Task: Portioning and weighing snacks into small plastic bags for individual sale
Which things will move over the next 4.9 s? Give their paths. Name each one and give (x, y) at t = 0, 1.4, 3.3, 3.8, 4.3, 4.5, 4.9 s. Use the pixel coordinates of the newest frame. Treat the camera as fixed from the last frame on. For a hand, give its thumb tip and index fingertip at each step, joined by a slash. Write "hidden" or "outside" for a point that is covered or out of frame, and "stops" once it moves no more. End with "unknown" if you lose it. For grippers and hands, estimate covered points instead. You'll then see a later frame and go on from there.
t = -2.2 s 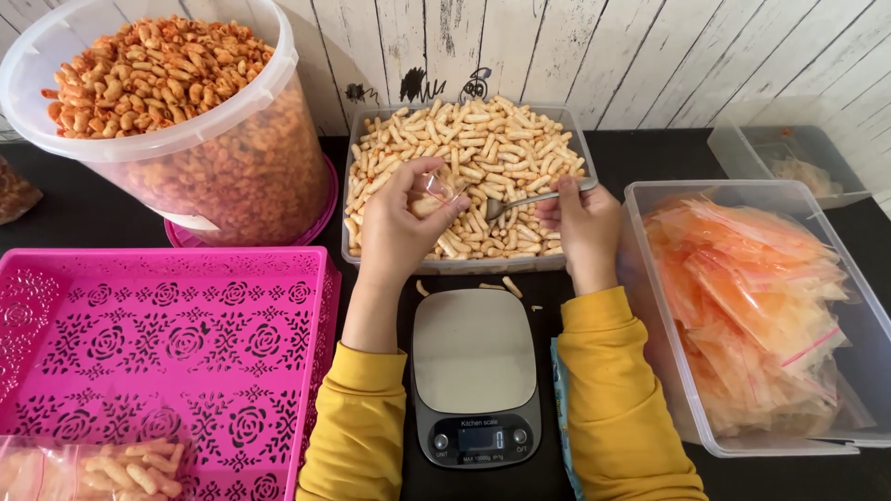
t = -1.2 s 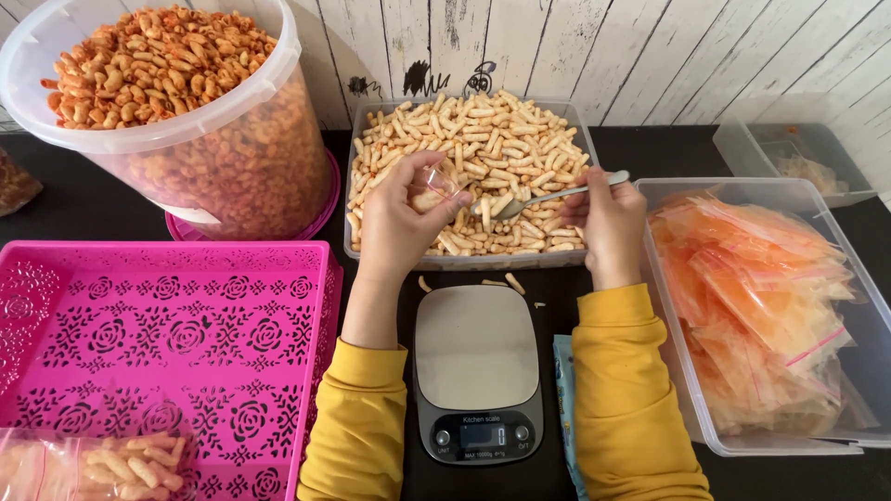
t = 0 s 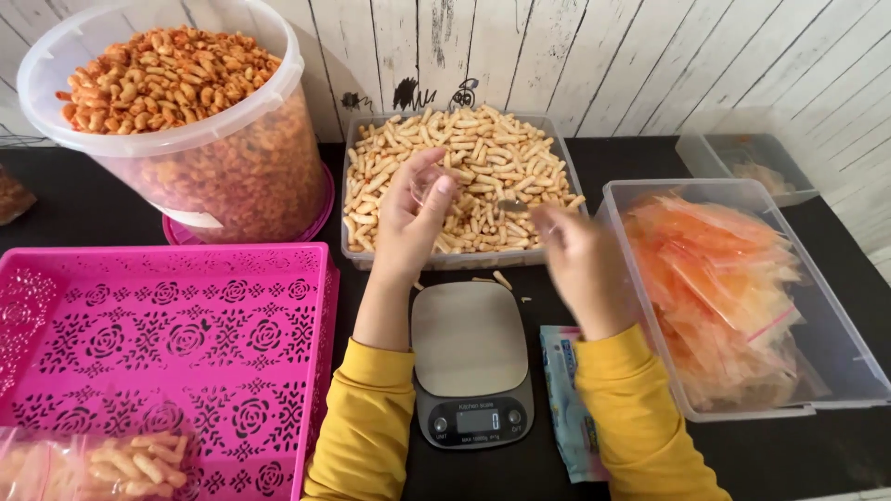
metal spoon: (532, 209) (511, 252) stops
small clear zip bag: (429, 192) (474, 346) (285, 409) (173, 459) (166, 460) (164, 460) (158, 461)
left hand: (445, 181)/(439, 152) (418, 302)/(419, 284) (258, 439)/(261, 432) (142, 481)/(104, 451) (187, 466)/(184, 465) (240, 438)/(207, 438) (392, 214)/(393, 203)
right hand: (536, 221)/(533, 214) (554, 327)/(522, 316) (597, 355)/(588, 287) unknown

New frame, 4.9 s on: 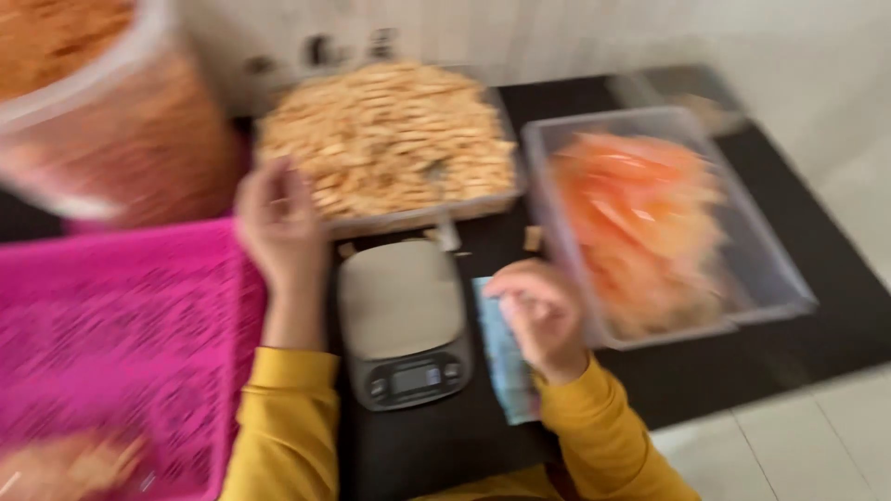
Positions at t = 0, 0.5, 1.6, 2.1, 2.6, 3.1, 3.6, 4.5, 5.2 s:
metal spoon: (443, 206) (443, 206) (443, 206) (443, 206) (443, 206) (443, 206) (443, 206) (446, 151) (440, 151)
small clear zip bag: hidden (695, 251) (344, 143) (351, 144) (344, 147) (355, 154) (319, 140) (332, 142) (329, 145)
left hand: (293, 179)/(292, 166) (287, 186)/(290, 183) (311, 141)/(309, 125) (361, 144)/(360, 129) (356, 143)/(339, 146) (395, 175)/(341, 92) (362, 153)/(321, 108) (362, 159)/(320, 110) (360, 159)/(317, 110)
right hand: (511, 290)/(495, 295) (673, 270)/(666, 272) (366, 130)/(364, 119) (361, 121)/(349, 110) (372, 120)/(352, 122) (370, 139)/(345, 137) (442, 180)/(413, 181) (454, 128)/(444, 144) (448, 131)/(436, 144)

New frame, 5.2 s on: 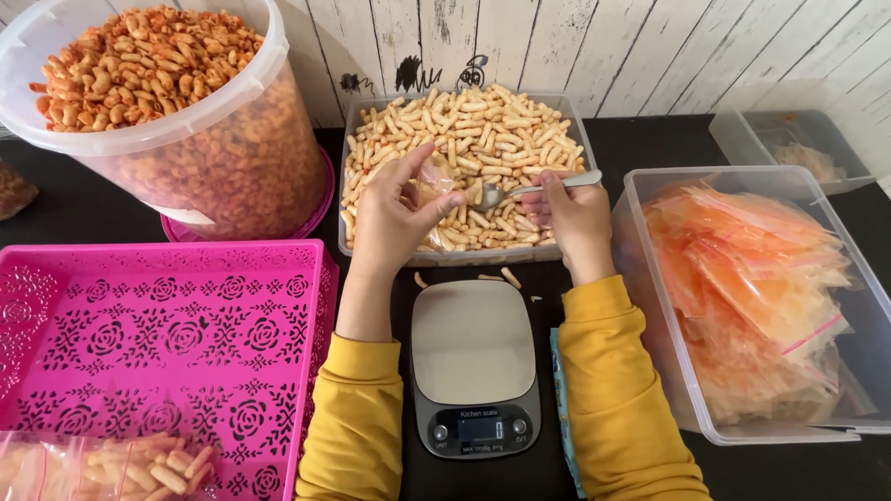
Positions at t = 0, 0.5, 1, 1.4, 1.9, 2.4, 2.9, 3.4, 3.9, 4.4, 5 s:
metal spoon: (533, 189) (542, 183) (552, 169) (528, 178) (527, 192) (527, 195) (536, 194) (564, 170) (552, 176) (529, 189) (588, 153)
small clear zip bag: (433, 181) (433, 183) (445, 197) (456, 196) (424, 179) (422, 179) (426, 178) (440, 192) (456, 200) (477, 209) (433, 177)
left hand: (462, 199)/(426, 145) (463, 201)/(424, 145) (478, 219)/(450, 160) (494, 213)/(473, 161) (455, 187)/(425, 146) (454, 188)/(423, 147) (453, 190)/(421, 146) (473, 212)/(444, 158) (487, 224)/(460, 160) (510, 236)/(494, 168) (468, 189)/(438, 140)
right hand: (549, 172)/(532, 183) (566, 172)/(545, 179) (585, 146)/(565, 165) (540, 163)/(528, 175) (545, 176)/(529, 189) (544, 181)/(526, 190) (551, 181)/(534, 190) (594, 150)/(575, 165) (569, 153)/(552, 168) (537, 168)/(525, 184) (613, 140)/(590, 148)

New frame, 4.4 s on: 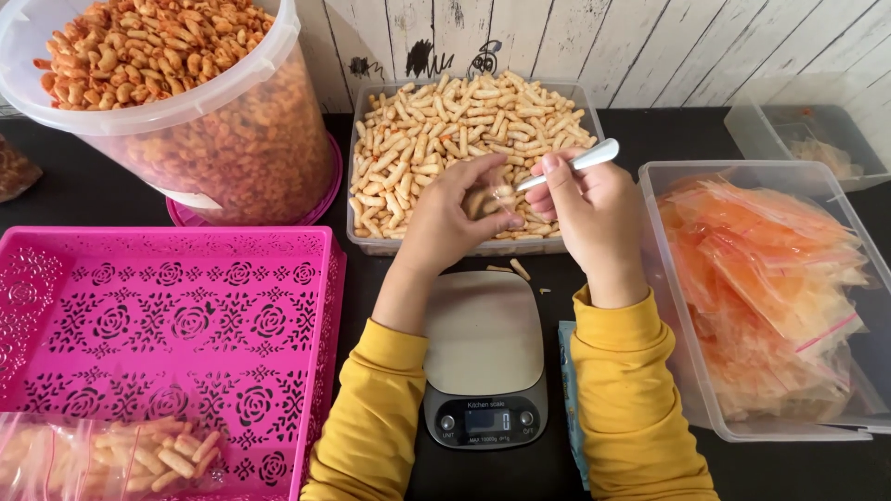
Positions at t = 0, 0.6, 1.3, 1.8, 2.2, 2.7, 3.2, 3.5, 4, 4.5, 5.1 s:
metal spoon: (543, 178) (606, 142) (538, 186) (549, 187) (573, 159) (509, 152) (570, 187) (528, 234) stops
small clear zip bag: (489, 198) (445, 164) (431, 165) (429, 164) (438, 168) (458, 186) (440, 174) (457, 222) (487, 363) (480, 358) (480, 358)
left hand: (521, 226)/(506, 156) (479, 177)/(450, 126) (460, 168)/(420, 117) (461, 170)/(423, 118) (474, 180)/(437, 124) (508, 206)/(472, 133) (439, 163)/(442, 124) (470, 183)/(475, 171) (493, 317)/(496, 310) (433, 312)/(431, 313) (428, 307)/(427, 313)
right hand: (553, 157)/(539, 173) (633, 129)/(608, 137) (560, 171)/(542, 181) (567, 168)/(550, 181) (606, 139)/(584, 153) (519, 123)/(510, 137) (564, 188)/(561, 195) (505, 278)/(517, 235) (520, 318)/(520, 311) (526, 323)/(519, 311) (563, 316)/(548, 308)

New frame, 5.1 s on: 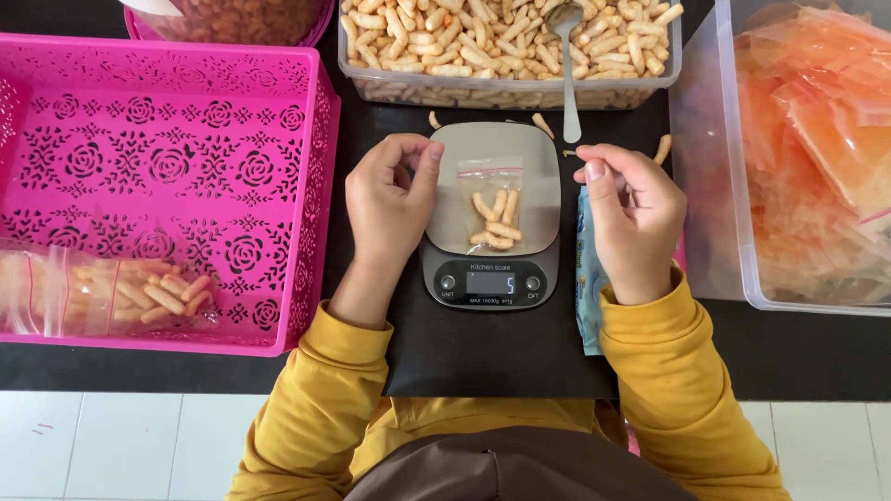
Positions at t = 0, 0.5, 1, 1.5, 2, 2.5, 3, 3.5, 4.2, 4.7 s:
small clear zip bag: (491, 207) (492, 216) (201, 238) (183, 297) (195, 290) stops
small clear zip bag: hidden hidden hidden hidden hidden hidden hidden (880, 147) outside (552, 27)
left hand: (435, 143)/(433, 152) (496, 179)/(478, 172) (172, 256)/(142, 183) (126, 310)/(149, 318) (184, 274)/(141, 251) (432, 24)/(430, 3) (424, 31)/(417, 19) (432, 43)/(423, 23) (421, 42)/(413, 23) (550, 20)/outside
right hand: (596, 157)/(580, 147) (596, 162)/(587, 153) (598, 159)/(590, 151) (599, 162)/(588, 153) (598, 163)/(586, 154) (566, 210)/(555, 196) (845, 212)/(842, 192) (890, 185)/(876, 192) outside (596, 84)/(599, 73)

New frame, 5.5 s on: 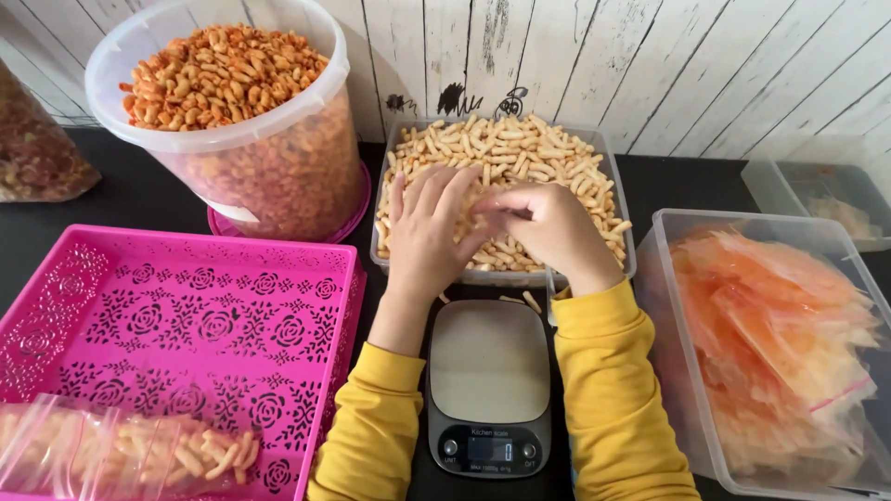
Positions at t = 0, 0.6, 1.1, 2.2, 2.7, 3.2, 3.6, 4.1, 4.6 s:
metal spoon: (550, 285) (550, 285) (550, 285) (534, 269) (522, 266) (516, 254) (577, 196) (623, 151) (582, 173)
small clear zip bag: (476, 217) (495, 198) (500, 241) (440, 213) (435, 211) stops
left hand: (482, 219)/(478, 172) (464, 205)/(456, 186) (526, 272)/(512, 187) (461, 217)/(439, 181) stops
right hand: (493, 219)/(475, 207) (522, 204)/(514, 188) (508, 224)/(495, 217) (539, 276)/(525, 264) (531, 285)/(514, 261) (524, 271)/(513, 252) (577, 187)/(585, 178) (653, 154)/(640, 146) (606, 161)/(590, 164)

